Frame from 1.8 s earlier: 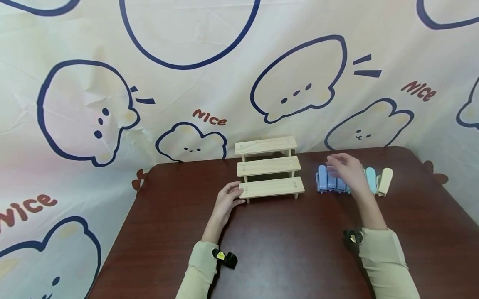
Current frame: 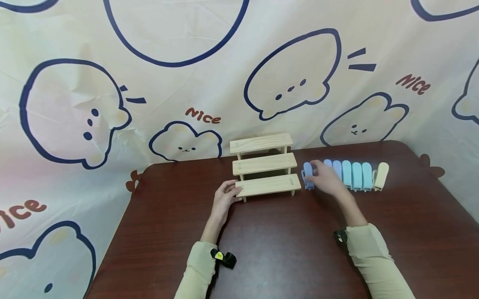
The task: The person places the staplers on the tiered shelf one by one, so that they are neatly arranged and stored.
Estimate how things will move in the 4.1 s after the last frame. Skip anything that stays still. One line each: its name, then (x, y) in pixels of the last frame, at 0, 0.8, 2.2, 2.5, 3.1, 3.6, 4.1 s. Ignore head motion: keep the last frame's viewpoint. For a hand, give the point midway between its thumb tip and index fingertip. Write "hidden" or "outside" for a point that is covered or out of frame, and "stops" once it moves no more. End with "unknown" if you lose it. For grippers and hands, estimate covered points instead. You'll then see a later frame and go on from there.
blue stapler: (308, 175) (307, 175) (314, 161) (314, 160) (316, 157) (318, 156) (320, 153)
right hand: (303, 169) (303, 172) (315, 154) (316, 153) (318, 150) (320, 150) (323, 145)

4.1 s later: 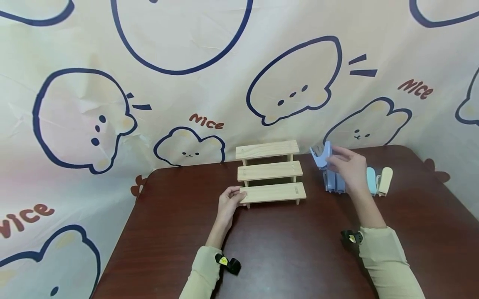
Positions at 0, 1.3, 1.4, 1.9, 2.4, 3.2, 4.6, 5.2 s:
blue stapler: (323, 157) (304, 143) (303, 142) (298, 138) (292, 137) stops
right hand: (325, 150) (305, 138) (304, 137) (299, 135) (291, 134) (285, 139) (332, 162) (334, 162)

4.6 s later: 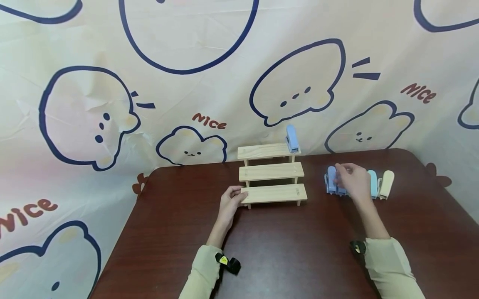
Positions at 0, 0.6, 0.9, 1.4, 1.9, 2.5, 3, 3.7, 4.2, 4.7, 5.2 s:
blue stapler: (331, 179) (331, 179) (328, 178) (324, 179) (323, 177) (320, 179) (320, 178) (317, 176) stops
right hand: (333, 164) (336, 164) (330, 167) (324, 170) (322, 168) (323, 167) (317, 172) (311, 174) stops

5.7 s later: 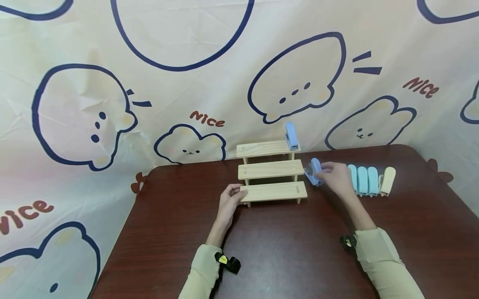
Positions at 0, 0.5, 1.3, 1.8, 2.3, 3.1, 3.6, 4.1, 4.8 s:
blue stapler: (314, 173) (315, 169) (319, 164) (321, 162) (321, 160) (324, 158) (325, 156) (327, 150) (324, 141)
right hand: (314, 169) (317, 166) (321, 160) (322, 157) (323, 156) (326, 154) (328, 152) (330, 146) (327, 137)

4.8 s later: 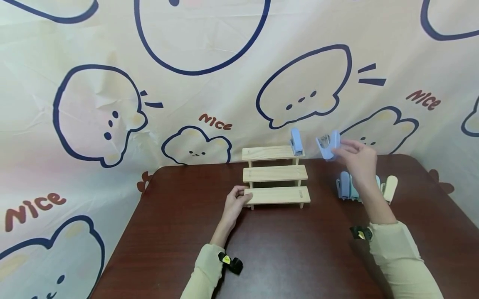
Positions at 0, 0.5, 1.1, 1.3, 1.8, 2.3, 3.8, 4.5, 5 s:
blue stapler: (329, 147) (327, 145) (316, 142) (312, 141) (299, 140) (293, 140) (276, 145) stops
right hand: (332, 143) (330, 140) (318, 137) (314, 136) (301, 135) (294, 138) (276, 141) (271, 142) (270, 142)

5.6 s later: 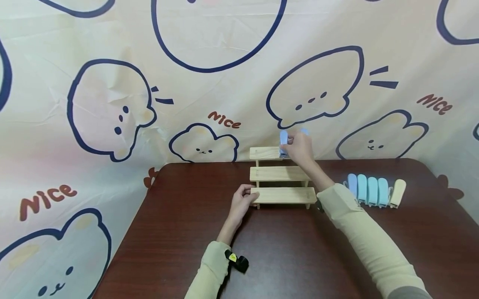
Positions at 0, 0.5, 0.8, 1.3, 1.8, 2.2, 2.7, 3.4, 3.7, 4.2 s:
right hand: (279, 142) (278, 141) (279, 140) (301, 136) (334, 152) (348, 162) (358, 167) (347, 175) (341, 176) (335, 180)

